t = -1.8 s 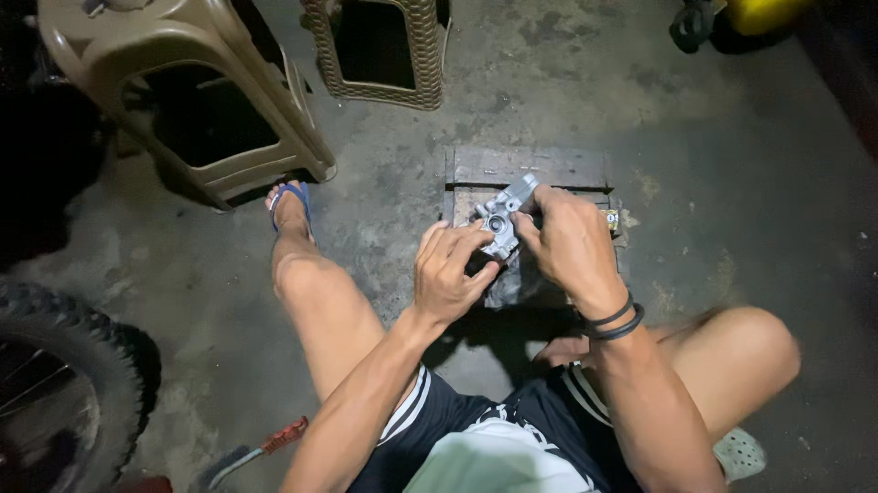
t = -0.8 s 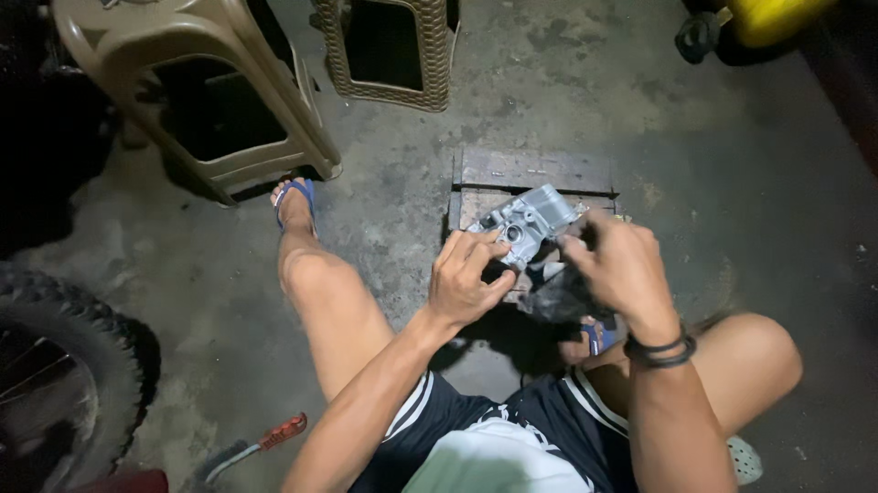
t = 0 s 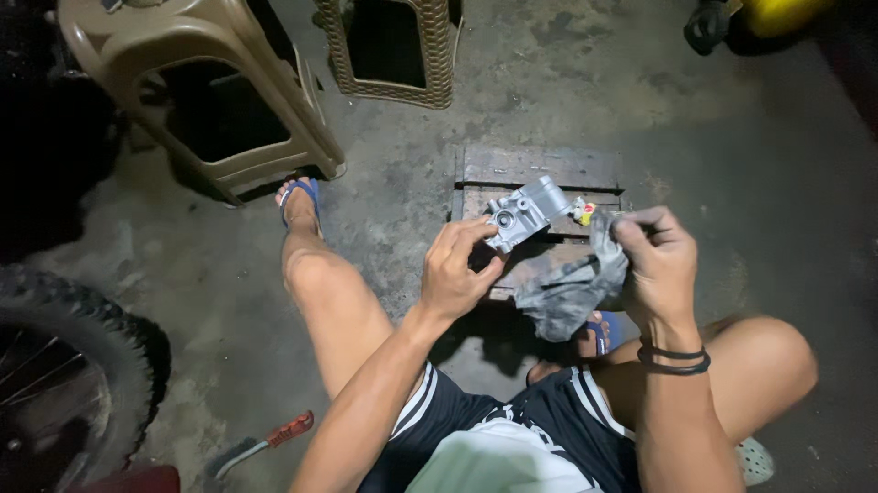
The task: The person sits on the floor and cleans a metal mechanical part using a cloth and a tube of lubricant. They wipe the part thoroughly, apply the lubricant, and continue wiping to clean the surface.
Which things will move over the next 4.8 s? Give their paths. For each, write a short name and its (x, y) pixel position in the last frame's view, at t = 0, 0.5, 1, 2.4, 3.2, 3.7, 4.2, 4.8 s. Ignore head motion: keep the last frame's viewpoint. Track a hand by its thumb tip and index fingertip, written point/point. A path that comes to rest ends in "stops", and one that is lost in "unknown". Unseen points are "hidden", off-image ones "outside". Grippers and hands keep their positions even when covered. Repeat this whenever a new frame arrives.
gray cloth rag: (573, 285) (546, 266) (533, 285) (523, 289) (524, 285) (534, 285) (532, 284) (544, 281)
left hand: (497, 253)/(494, 230) (498, 251)/(489, 219) (508, 256)/(500, 227) (510, 254)/(501, 223) (511, 257)/(502, 224) (513, 255)/(504, 223) (513, 254)/(505, 223) (516, 260)/(509, 230)
right hand: (618, 220)/(623, 218) (579, 218)/(578, 207) (548, 244)/(540, 235) (537, 244)/(529, 236) (529, 253)/(519, 242) (538, 245)/(523, 242) (536, 244)/(521, 242) (547, 240)/(529, 243)

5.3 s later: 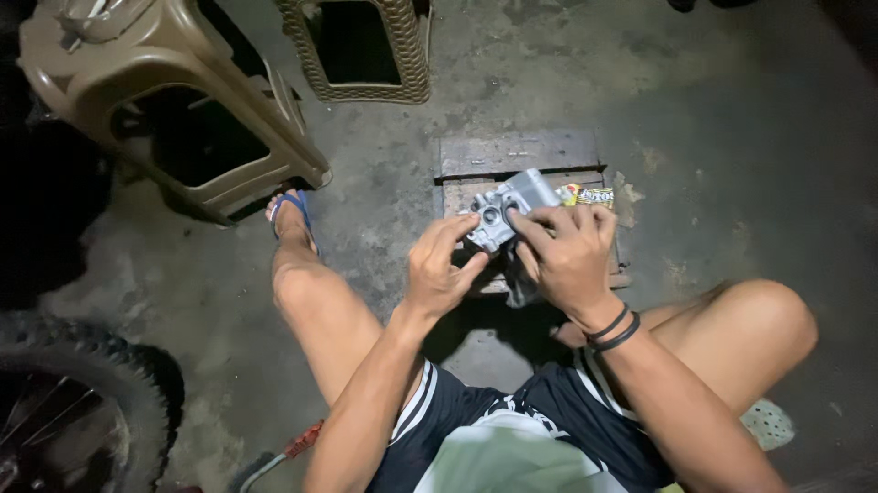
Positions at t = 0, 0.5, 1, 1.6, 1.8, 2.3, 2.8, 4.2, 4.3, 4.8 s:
silver metal engine cover: (509, 207) (498, 206) (510, 210) (501, 223) (487, 221) (471, 218) (432, 208) (456, 240) (459, 245) (462, 250)
gray cloth rag: (521, 277) (536, 259) (546, 266) (543, 254) (536, 258) (506, 261) (483, 265) (497, 285) (496, 283) (492, 295)
left hand: (489, 249)/(476, 220) (483, 241)/(468, 213) (482, 246)/(474, 217) (473, 257)/(476, 232) (449, 253)/(446, 210) (403, 226)/(454, 200) (397, 234)/(421, 205) (451, 300)/(449, 254) (460, 314)/(455, 265) (451, 316)/(467, 276)
right hand: (520, 240)/(514, 220) (548, 193)/(534, 174) (533, 222)/(536, 226) (561, 229)/(562, 210) (543, 241)/(553, 225) (518, 253)/(526, 240) (487, 257)/(477, 239) (514, 232)/(505, 221) (488, 239)/(480, 226) (488, 265)/(483, 257)

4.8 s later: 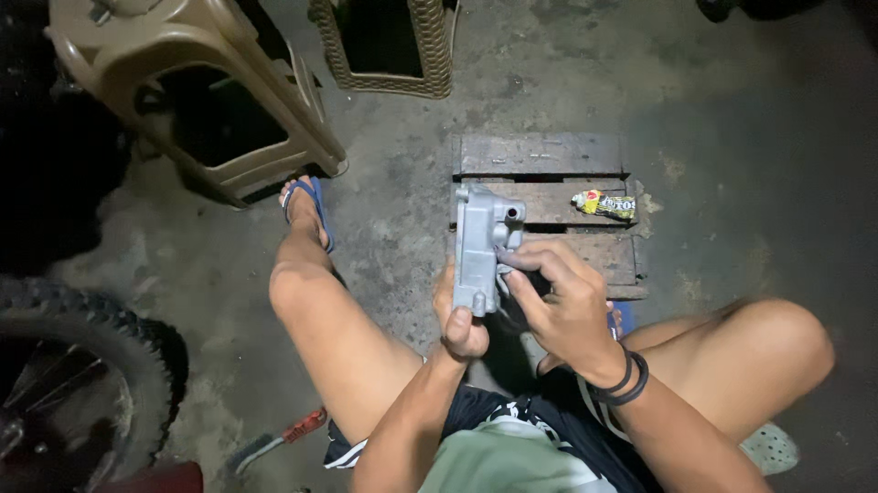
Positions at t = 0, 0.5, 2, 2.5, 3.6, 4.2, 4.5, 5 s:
silver metal engine cover: (483, 249) (492, 242) (519, 248) (508, 259) (463, 236) (474, 231) (485, 218) (485, 198)
gray cloth rag: (513, 297) (505, 329) (522, 311) (525, 300) (500, 241) (515, 255) (525, 244) (494, 244)
left hand: (467, 315)/(486, 276) (467, 295)/(490, 278) (491, 286)/(495, 282) (490, 286)/(493, 278) (413, 231)/(446, 226) (405, 235)/(448, 217) (414, 222)/(468, 210) (429, 219)/(468, 217)
right hand: (510, 267)/(507, 258) (502, 292)/(491, 295) (509, 275)/(500, 265) (546, 233)/(533, 228) (505, 240)/(492, 226) (496, 295)/(483, 264) (543, 248)/(537, 230) (446, 292)/(434, 259)

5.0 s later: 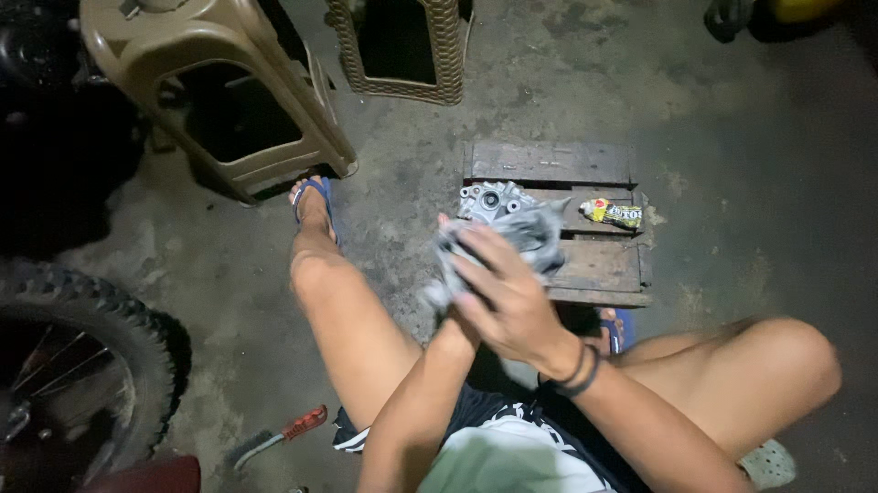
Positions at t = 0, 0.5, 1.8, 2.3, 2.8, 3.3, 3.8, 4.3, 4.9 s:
silver metal engine cover: (494, 204) (519, 203) (513, 200) (518, 192) (521, 188) (529, 188) (527, 187) (544, 170) (548, 193)
gray cloth rag: (505, 246) (506, 298) (608, 192) (564, 223) (549, 223) (547, 231) (594, 227) (553, 209) (626, 215)
left hand: (438, 223)/(477, 222) (439, 223)/(477, 203) (549, 247)/(543, 234) (535, 252)/(540, 247) (536, 253)/(537, 253) (495, 180)/(527, 181) (499, 164)/(511, 164) (511, 147)/(540, 157) (500, 161)/(518, 149)
right hand: (456, 292)/(447, 259) (513, 323)/(510, 311) (627, 185)/(632, 172) (591, 214)/(569, 198) (555, 242)/(556, 238) (559, 244)/(562, 244) (617, 219)/(601, 212) (557, 212)/(558, 212) (647, 185)/(635, 172)

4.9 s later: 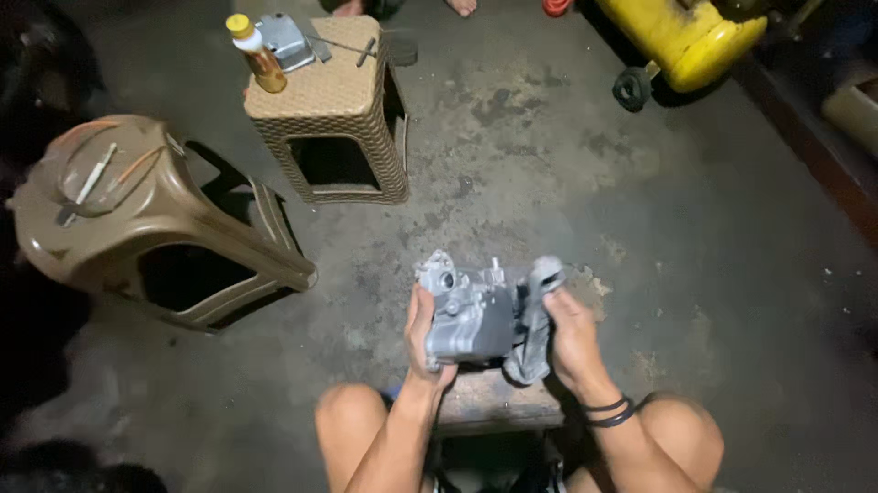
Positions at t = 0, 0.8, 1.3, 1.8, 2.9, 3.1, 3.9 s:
silver metal engine cover: (466, 315) (462, 302) (458, 296) (446, 293) (444, 282) stops
gray cloth rag: (535, 322) (517, 289) (561, 267) (483, 290) (469, 296) (474, 287) (482, 269)
left hand: (420, 297)/(436, 278) (408, 255)/(461, 240) (380, 278)/(419, 264) (366, 295)/(405, 278) (380, 290)/(417, 268) (380, 292)/(416, 268) (379, 290)/(412, 262)
right hand: (545, 296)/(536, 282) (520, 280)/(508, 271) (592, 251)/(601, 235) (484, 314)/(468, 308) (442, 372)/(448, 293) (438, 358)/(444, 296) (443, 330)/(461, 280)

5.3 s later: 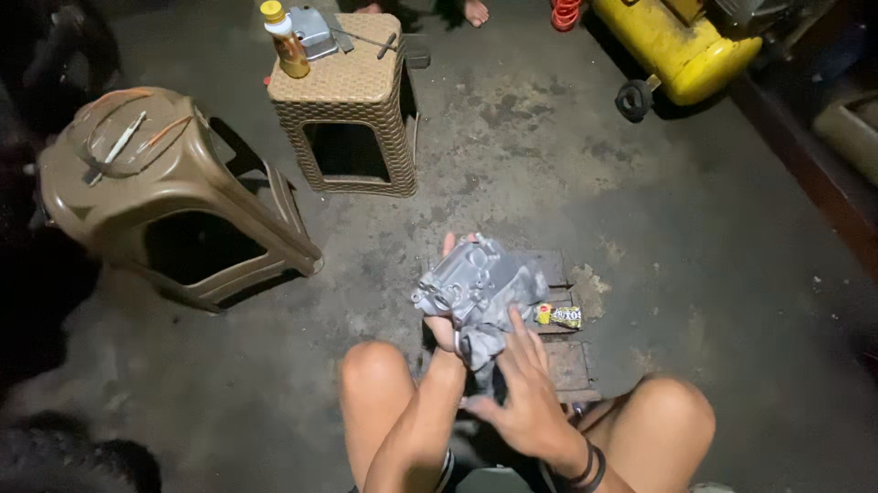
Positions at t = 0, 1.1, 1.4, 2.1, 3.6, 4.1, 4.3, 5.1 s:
silver metal engine cover: (464, 285) (463, 291) (473, 297) (471, 293) (488, 295) (482, 290) (473, 290) (460, 285)
gray cloth rag: (501, 312) (499, 312) (505, 317) (498, 310) (484, 350) stops
left hand: (426, 279)/(453, 240) (429, 272)/(448, 236) (434, 279)/(455, 240) (447, 285)/(469, 244) (456, 293)/(484, 250) (454, 294)/(485, 252) (455, 291)/(486, 250) (413, 314)/(442, 273)
right hand: (467, 403)/(481, 332) (486, 346)/(485, 320) (494, 348)/(500, 337) (489, 347)/(478, 300) (497, 365)/(498, 346) (473, 358)/(480, 317) (484, 377)/(489, 336) (471, 378)/(492, 349)

